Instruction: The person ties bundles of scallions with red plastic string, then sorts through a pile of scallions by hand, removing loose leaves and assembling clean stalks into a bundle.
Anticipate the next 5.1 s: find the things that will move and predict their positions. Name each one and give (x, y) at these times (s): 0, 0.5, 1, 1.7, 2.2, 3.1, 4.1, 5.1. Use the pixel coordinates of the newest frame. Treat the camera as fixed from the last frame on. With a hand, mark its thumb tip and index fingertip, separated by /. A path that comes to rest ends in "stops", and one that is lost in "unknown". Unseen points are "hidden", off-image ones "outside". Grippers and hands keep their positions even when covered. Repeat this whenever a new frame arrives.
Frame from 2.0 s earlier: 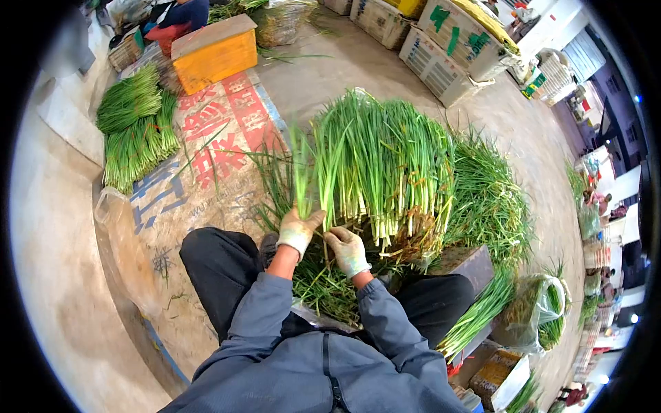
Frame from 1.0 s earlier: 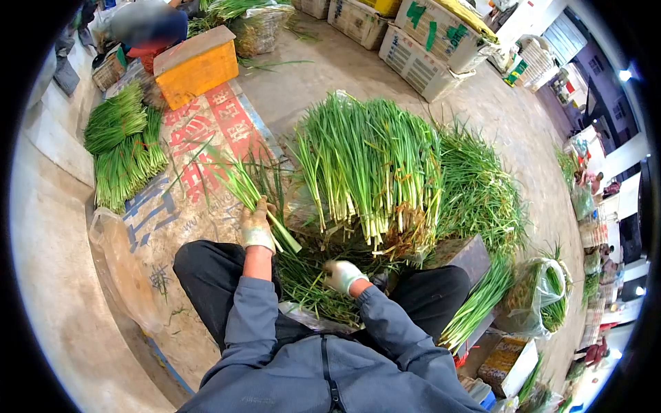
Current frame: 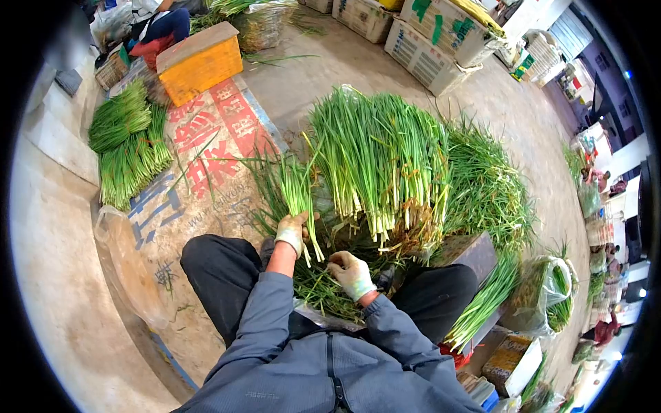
bunch of cleaned scallions: (297, 198) (309, 193) (272, 194) (267, 182) (294, 189) (286, 194) (236, 188) (300, 190)
left hand: (305, 212)/(306, 214) (315, 214)/(320, 215) (289, 202)/(283, 201) (278, 195)/(280, 197) (309, 206)/(301, 207) (300, 217)/(294, 221) (262, 186)/(265, 191) (321, 205)/(310, 206)
right hand: (330, 263)/(333, 256) (323, 240)/(324, 242) (335, 271)/(337, 273) (332, 224)/(342, 217) (326, 232)/(325, 236) (349, 211)/(346, 213) (302, 207)/(305, 199) (321, 234)/(332, 231)

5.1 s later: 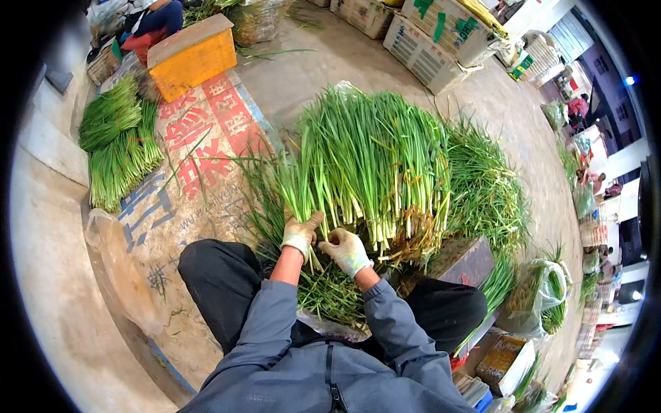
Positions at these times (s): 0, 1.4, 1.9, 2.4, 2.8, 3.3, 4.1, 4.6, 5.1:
bunch of cleaned scallions: (297, 196) (276, 196) (276, 199) (283, 205) (296, 204) (254, 199) (296, 200) (278, 208) (302, 210)
left hand: (320, 213)/(308, 212) (305, 218)/(301, 218) (309, 220)/(301, 220) (301, 222)/(303, 222) (314, 222)/(313, 227) (282, 209)/(280, 208) (319, 224)/(310, 222) (300, 220)/(304, 223) (319, 234)/(316, 238)
right hand: (320, 244)/(332, 240) (317, 252)/(319, 256) (332, 236)/(329, 235) (342, 235)/(340, 236) (320, 242)/(322, 246) (329, 274)/(337, 268) (319, 246)/(327, 246) (354, 236)/(350, 234) (321, 244)/(320, 247)

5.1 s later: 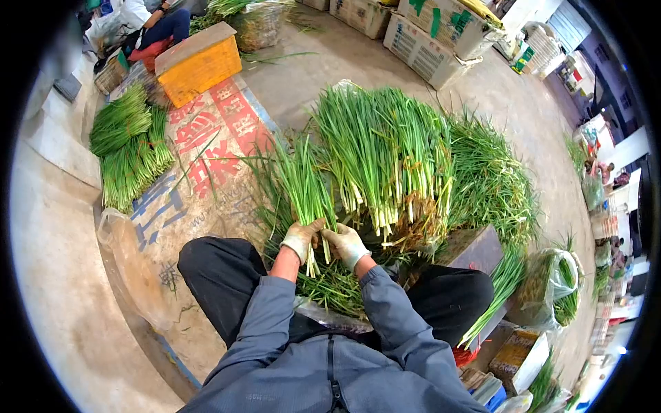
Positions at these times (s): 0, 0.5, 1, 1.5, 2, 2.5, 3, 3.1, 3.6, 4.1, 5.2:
bunch of cleaned scallions: (306, 198) (270, 187) (295, 190) (297, 188) (317, 190) (305, 197) (274, 186) (277, 180) (287, 205) (285, 202) (277, 193)
left hand: (322, 220)/(320, 225) (286, 201)/(290, 198) (313, 205)/(315, 205) (323, 207)/(323, 208) (335, 225)/(329, 216) (326, 224)/(321, 221) (299, 203)/(299, 199) (302, 207)/(301, 200) (319, 221)/(313, 214) (320, 220)/(312, 213) (309, 209)/(304, 200)
right hand: (324, 229)/(324, 232) (345, 291)/(347, 288) (356, 204)/(359, 203) (347, 220)/(354, 223) (336, 217)/(338, 219) (346, 221)/(343, 223) (352, 286)/(356, 280) (347, 272)/(351, 266) (334, 255)/(341, 248) (342, 253)/(355, 240) (354, 255)/(359, 241)

